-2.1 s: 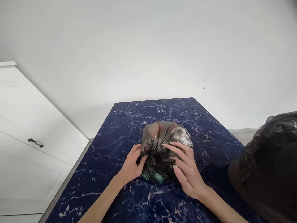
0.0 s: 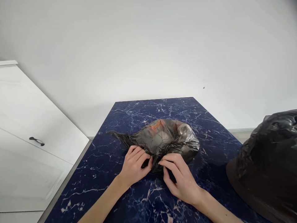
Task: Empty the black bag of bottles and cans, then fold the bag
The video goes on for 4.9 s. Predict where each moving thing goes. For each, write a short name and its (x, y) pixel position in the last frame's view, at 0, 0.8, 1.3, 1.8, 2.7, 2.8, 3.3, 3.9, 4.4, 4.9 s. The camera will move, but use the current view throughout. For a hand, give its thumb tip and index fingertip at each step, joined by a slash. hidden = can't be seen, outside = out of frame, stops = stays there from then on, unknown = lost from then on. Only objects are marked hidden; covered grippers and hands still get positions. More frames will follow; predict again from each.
black plastic bag: (161, 142) (158, 148) (158, 149) (157, 150) (154, 152) (154, 152) (154, 152) (156, 152) stops
clear plastic bottle with teal cap: hidden (150, 160) (144, 158) (137, 156) (87, 141) stops
left hand: (151, 156)/(150, 162) (147, 158)/(141, 155) (146, 155)/(143, 158) (136, 151)/(129, 161) (80, 126)/(63, 138) (82, 127)/(65, 139) (80, 127)/(63, 140) (130, 157)/(136, 158) (162, 165)/(165, 159) (163, 168)/(160, 157)
right hand: (167, 169)/(159, 164) (181, 151)/(179, 145) (178, 153)/(175, 147) (177, 153)/(175, 148) (177, 154)/(175, 148) (177, 153)/(175, 148) (177, 153)/(175, 149) stops

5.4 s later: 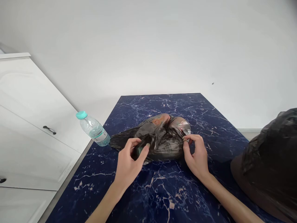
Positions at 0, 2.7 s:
black plastic bag: (159, 139) (158, 151)
clear plastic bottle with teal cap: (148, 144) (68, 155)
left hand: (148, 145)/(143, 143) (56, 140)/(46, 139)
right hand: (187, 141)/(184, 139) (200, 134)/(206, 130)

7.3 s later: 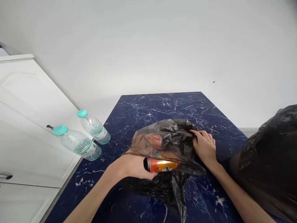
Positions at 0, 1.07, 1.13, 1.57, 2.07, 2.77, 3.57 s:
orange soda can: (161, 165) (75, 188) (69, 190) (71, 177) (73, 175) (74, 173) (74, 173)
left hand: (155, 174)/(155, 165) (101, 194)/(100, 170) (99, 193)/(98, 172) (91, 180)/(83, 173) unknown

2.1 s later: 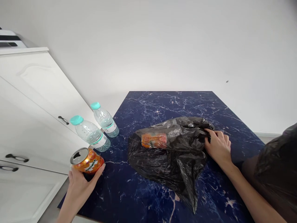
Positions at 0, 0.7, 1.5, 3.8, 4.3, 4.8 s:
black plastic bag: (170, 156) (170, 155) (174, 152) (181, 154) (179, 163) (177, 172)
orange soda can: (154, 141) (154, 141) (157, 138) (114, 145) stops
right hand: (206, 136)/(206, 130) (206, 135)/(206, 130) (206, 135)/(206, 129) (212, 193)/(216, 192) unknown

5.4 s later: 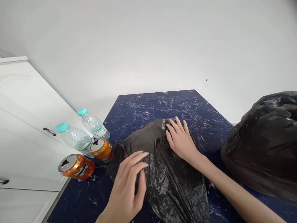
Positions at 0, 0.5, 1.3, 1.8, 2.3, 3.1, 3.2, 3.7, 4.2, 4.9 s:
black plastic bag: (161, 167) (165, 161) (164, 153) (162, 158) (161, 164) (163, 154) (164, 155) (164, 152) (162, 146) (163, 149)
left hand: (142, 173)/(149, 166) (149, 159)/(149, 150) (175, 187)/(178, 163) (164, 222)/(171, 199) (119, 174)/(124, 176) (162, 162)/(168, 145) (161, 160)/(164, 142) (163, 145)/(165, 132) (150, 133)/(150, 125) (144, 169)/(146, 165)
right hand: (167, 134)/(166, 126) (166, 128)/(169, 121) (177, 125)/(183, 120) (180, 142)/(184, 132) (196, 189)/(187, 161) (197, 160)/(197, 152) (197, 163)/(197, 150) (179, 166)/(178, 147) (183, 157)/(178, 142) (158, 182)/(152, 165)

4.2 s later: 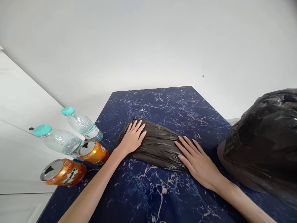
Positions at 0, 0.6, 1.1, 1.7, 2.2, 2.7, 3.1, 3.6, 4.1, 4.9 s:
black plastic bag: (158, 146) (160, 151) (158, 161) (159, 162) (166, 175) (189, 182) (193, 180) (193, 175) (185, 162) (194, 121)
left hand: (145, 133)/(146, 124) (139, 174)/(141, 169) (126, 184)/(131, 184) (117, 185)/(127, 186) outside/(149, 206) (149, 200)/(141, 164) (181, 203)/(197, 200) (165, 153)/(180, 141) (152, 133)/(152, 126) (146, 132)/(146, 130)
right hand: (180, 157)/(174, 142) (155, 186)/(148, 169) (144, 195)/(142, 200) (156, 199)/(151, 188) (154, 222)/(142, 208) (204, 181)/(192, 167) (204, 163)/(199, 157) (196, 204)/(197, 176) (168, 165)/(173, 147) (180, 118)/(188, 114)

